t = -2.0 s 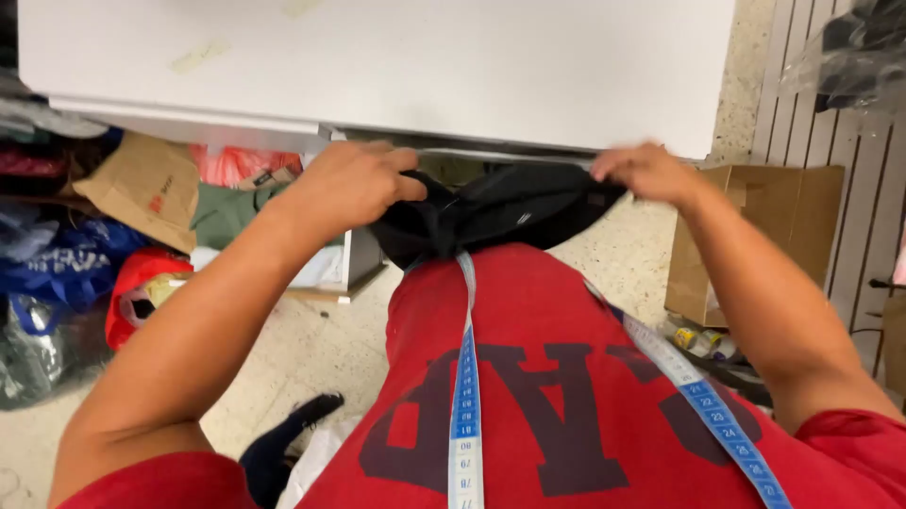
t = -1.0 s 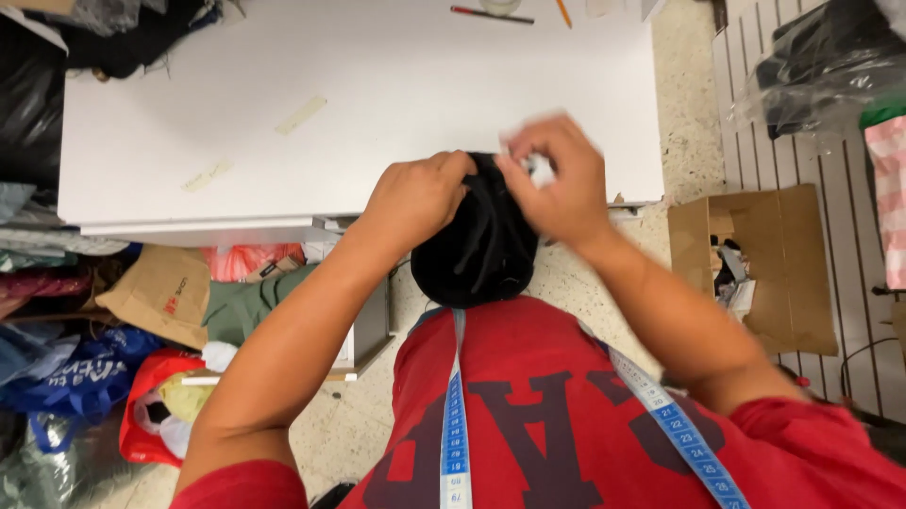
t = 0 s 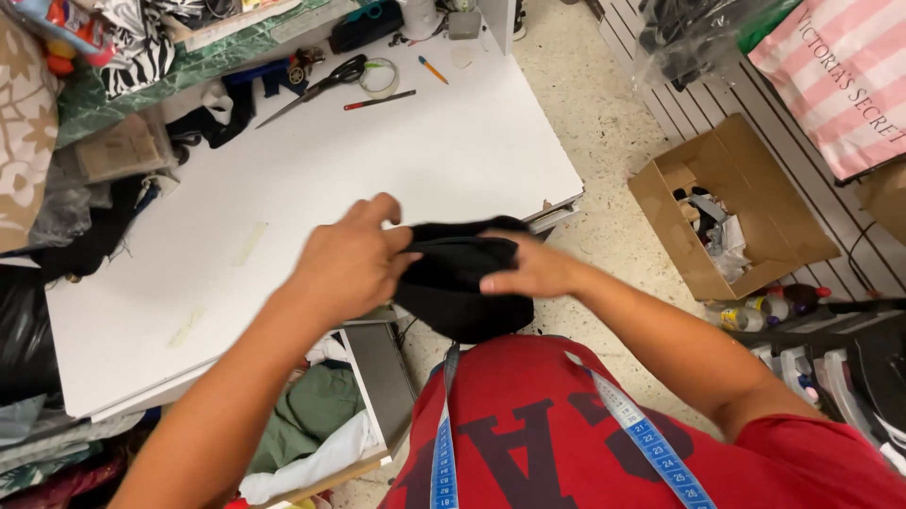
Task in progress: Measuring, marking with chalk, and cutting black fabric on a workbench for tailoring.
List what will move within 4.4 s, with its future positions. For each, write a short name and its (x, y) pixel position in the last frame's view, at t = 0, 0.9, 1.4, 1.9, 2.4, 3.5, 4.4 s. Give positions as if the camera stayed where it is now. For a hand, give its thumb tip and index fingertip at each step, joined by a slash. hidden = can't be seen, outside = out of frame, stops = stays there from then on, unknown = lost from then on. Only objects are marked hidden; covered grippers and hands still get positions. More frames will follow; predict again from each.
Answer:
black trousers: (460, 283) (548, 335) (670, 227) (612, 115) (438, 207) (305, 246) (266, 253)
left hand: (412, 259)/(401, 253) (458, 370)/(462, 329) (621, 94)/(628, 105) outside (252, 234)/(245, 211) (94, 327)/(76, 319) (203, 321)/(208, 308)
right hand: (482, 285)/(472, 260) (683, 327)/(680, 254) (851, 168)/(858, 164) (606, 180)/(607, 155) (268, 348)/(264, 332) (285, 134)/(295, 129) (170, 131)/(174, 138)

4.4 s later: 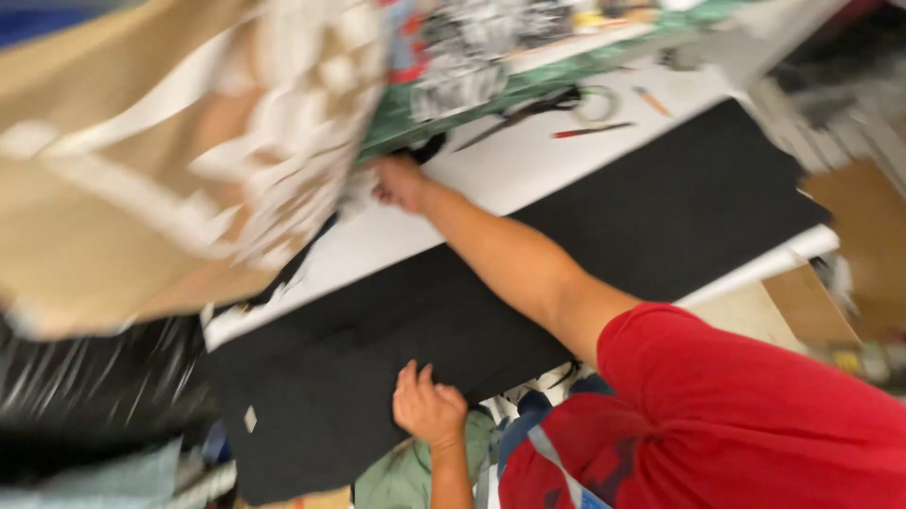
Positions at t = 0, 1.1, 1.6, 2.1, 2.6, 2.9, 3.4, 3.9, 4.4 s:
small metal zipper pull: hidden hidden hidden outside outside outside (834, 293) (809, 302) (795, 304)
left hand: (434, 384)/(427, 366) outside outside outside outside outside (844, 297)/(864, 285) (810, 313)/(828, 298) (808, 314)/(820, 305)

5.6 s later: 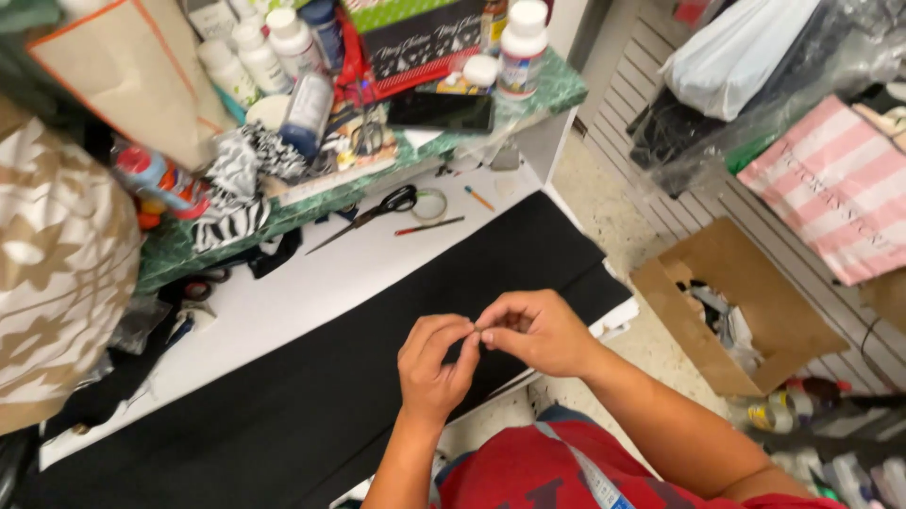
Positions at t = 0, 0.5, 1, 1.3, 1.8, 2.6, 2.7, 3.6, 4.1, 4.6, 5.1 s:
black trousers: (333, 375) (333, 375) (333, 375) (333, 375) (333, 375) (347, 386) (351, 384) (359, 393) (361, 396) (368, 396) (361, 400)
left hand: (476, 331)/(474, 330) (565, 310)/(564, 315) (572, 353)/(570, 353) (550, 364)/(545, 360) (349, 425)/(309, 435) (501, 348)/(479, 325) (490, 350)/(472, 325) (457, 402)/(454, 385) (530, 367)/(528, 360) (548, 355)/(549, 345) (558, 360)/(555, 343)
right hand: (484, 336)/(479, 328) (585, 152)/(575, 155) (543, 78)/(537, 65) (545, 204)/(538, 186) (540, 293)/(535, 259) (583, 228)/(582, 215) (594, 226)/(592, 206) (599, 260)/(593, 240) (564, 218)/(558, 213) (576, 226)/(565, 225) (563, 237)/(564, 227)

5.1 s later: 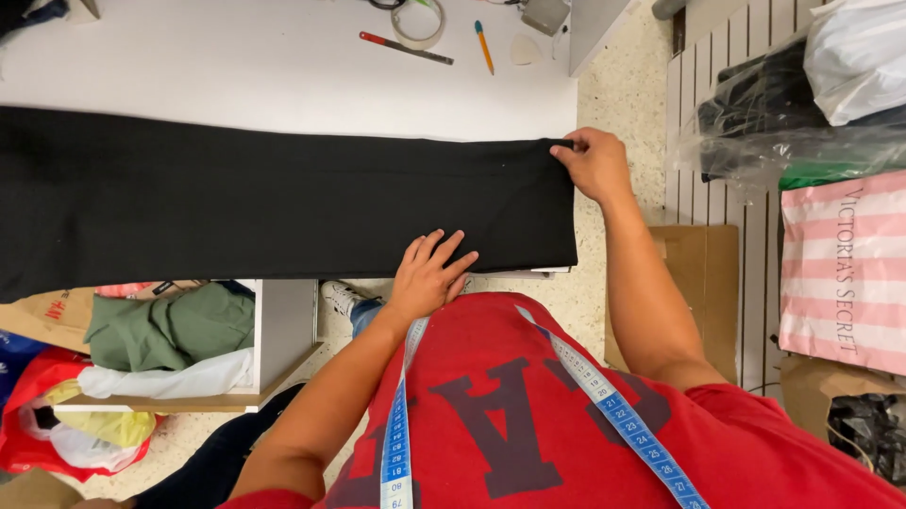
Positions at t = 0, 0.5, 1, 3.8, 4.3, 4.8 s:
black trousers: (262, 202) (262, 205) (276, 206) (332, 219) (334, 227) (219, 222)
left hand: (468, 274)/(475, 256) (458, 212)/(452, 181) (552, 172)/(552, 167) outside outside unknown
right hand: (556, 152)/(566, 141) (560, 144)/(557, 142) (540, 266)/(538, 248) unknown

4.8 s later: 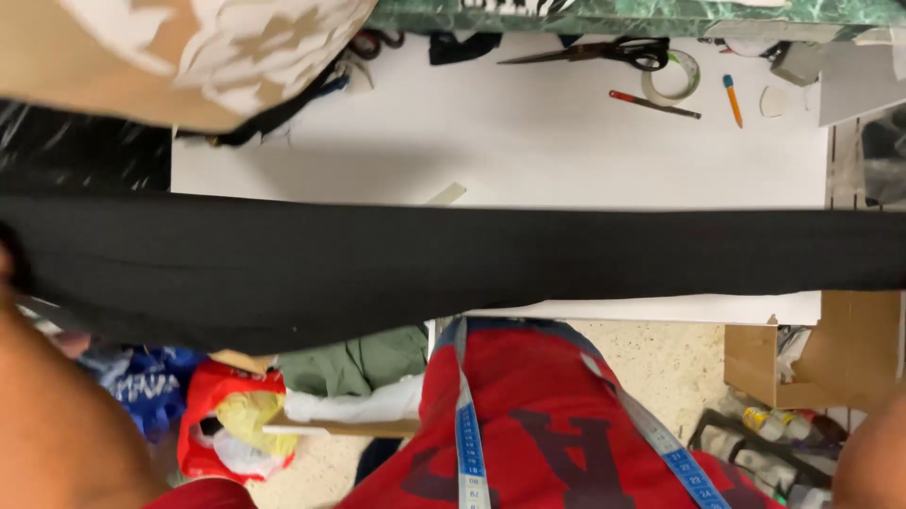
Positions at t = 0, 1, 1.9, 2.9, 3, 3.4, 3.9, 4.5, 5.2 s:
black trousers: (425, 262) (436, 239) (428, 227) (454, 232) (456, 229) (472, 231) (472, 231) (472, 231) (474, 238)
right hand: (874, 225)/(889, 199) (826, 231)/(850, 227) (755, 246)/(777, 214) (763, 252)/(790, 217) (787, 247)/(811, 221) (845, 273)/(845, 257) (836, 297)/(829, 295) (784, 224)/(801, 177) (806, 212)/(824, 195)

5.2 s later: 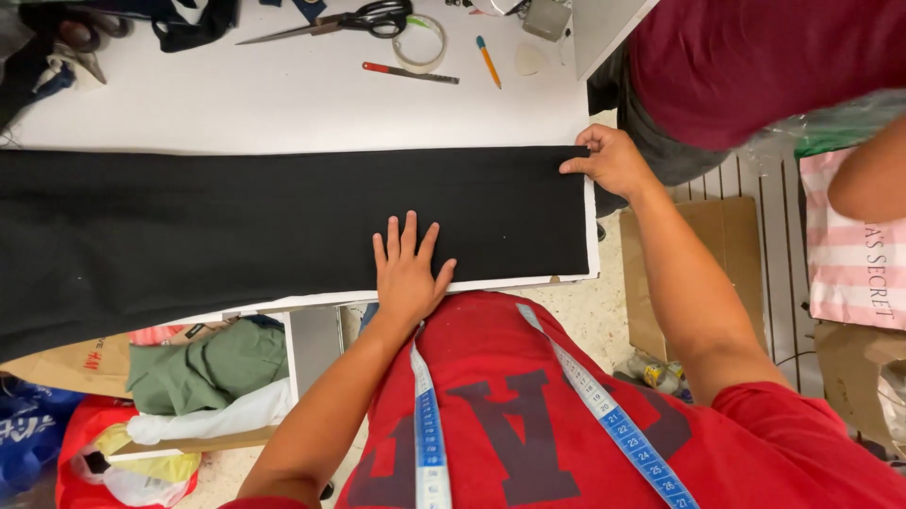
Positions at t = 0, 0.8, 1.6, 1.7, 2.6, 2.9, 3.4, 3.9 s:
black trousers: (255, 229) (268, 227) (209, 234) (209, 234) (135, 235) (144, 241) (172, 241) (212, 230)
left hand: (452, 259)/(436, 223) (487, 151)/(479, 145) (359, 236)/(349, 208) (228, 306)/(212, 285) outside (28, 346)/(38, 360) outside outside
right hand: (565, 167)/(579, 149) (573, 145)/(572, 138) (517, 205)/(525, 149) (520, 204)/(528, 148) (515, 203)/(533, 143) (508, 199)/(530, 140) (527, 206)/(533, 143) (553, 147)/(587, 145)

